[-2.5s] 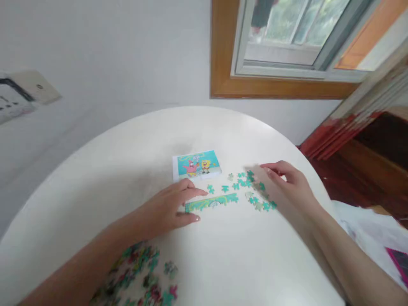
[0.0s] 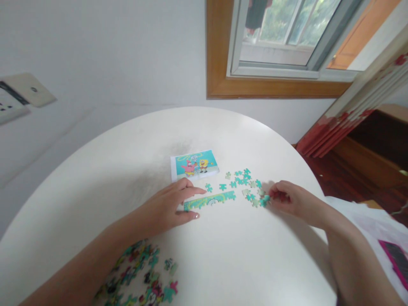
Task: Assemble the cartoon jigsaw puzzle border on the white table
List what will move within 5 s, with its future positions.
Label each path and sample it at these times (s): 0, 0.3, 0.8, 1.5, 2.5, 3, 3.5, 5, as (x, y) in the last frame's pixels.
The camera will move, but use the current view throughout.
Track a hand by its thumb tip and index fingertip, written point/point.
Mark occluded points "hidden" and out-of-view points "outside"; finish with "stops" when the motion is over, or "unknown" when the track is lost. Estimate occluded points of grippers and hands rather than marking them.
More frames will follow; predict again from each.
teal jigsaw edge piece: (267, 199) (266, 198) (266, 190) (238, 192) stops
right hand: (274, 203)/(270, 201) (269, 200)/(271, 202) (270, 191)/(268, 195) (241, 190)/(243, 197) (242, 187)/(243, 192) (245, 193)/(237, 191) (244, 194)/(238, 191) (258, 185)/(253, 183)

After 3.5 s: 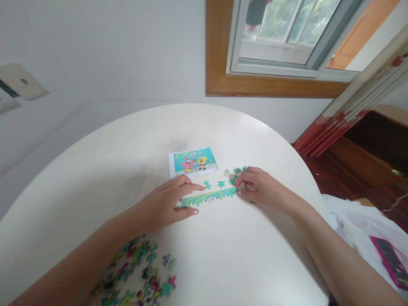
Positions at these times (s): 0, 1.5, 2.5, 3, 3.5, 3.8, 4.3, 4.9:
right hand: (242, 191)/(237, 188) (256, 182)/(251, 180) (249, 197)/(242, 188) (249, 195)/(242, 188) (253, 177)/(249, 186) (253, 178)/(249, 187) (254, 180)/(248, 186) (251, 184)/(245, 187)

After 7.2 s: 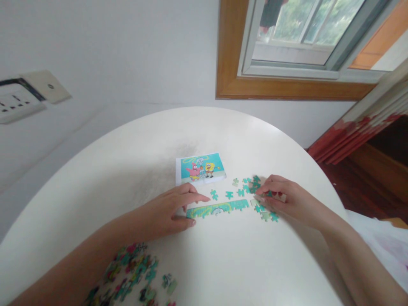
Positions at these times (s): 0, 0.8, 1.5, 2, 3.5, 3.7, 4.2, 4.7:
right hand: (263, 199)/(256, 199) (261, 199)/(256, 199) (261, 199)/(256, 200) (261, 199)/(256, 200) (268, 191)/(257, 195) (274, 183)/(263, 183) (281, 176)/(272, 174) (282, 174)/(274, 172)

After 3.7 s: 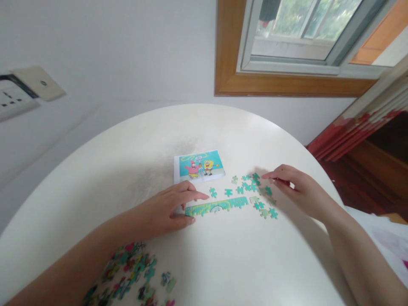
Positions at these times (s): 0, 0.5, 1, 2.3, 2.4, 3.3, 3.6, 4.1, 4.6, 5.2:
right hand: (274, 180)/(263, 180) (280, 173)/(271, 172) stops

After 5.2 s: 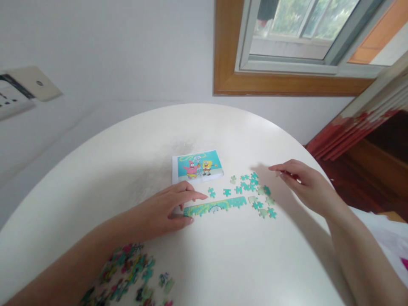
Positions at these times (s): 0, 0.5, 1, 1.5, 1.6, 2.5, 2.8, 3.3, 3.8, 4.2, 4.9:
right hand: (278, 172)/(269, 171) (279, 172)/(269, 171) (279, 172)/(270, 171) (279, 173)/(269, 171) (279, 173)/(269, 171) (279, 174)/(269, 172) (279, 173)/(269, 171) (278, 173)/(269, 171) (264, 177)/(255, 175) (236, 180)/(236, 174) (232, 180)/(234, 177)

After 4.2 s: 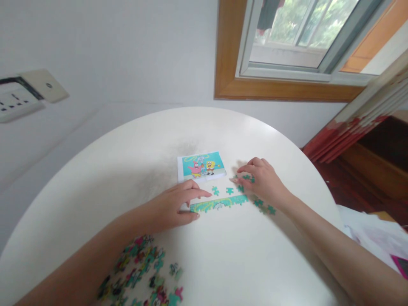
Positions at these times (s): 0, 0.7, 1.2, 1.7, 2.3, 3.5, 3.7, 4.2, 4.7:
pale green jigsaw piece: (235, 178) (235, 178) (224, 209) (223, 213) (241, 175) (236, 182) stops
right hand: (238, 179)/(237, 174) (234, 179)/(235, 177) (227, 211)/(230, 205) (226, 214)/(228, 206) (242, 174)/(243, 174) (269, 177)/(264, 179) (269, 177)/(264, 179) (274, 192)/(273, 192) (274, 198)/(272, 200)

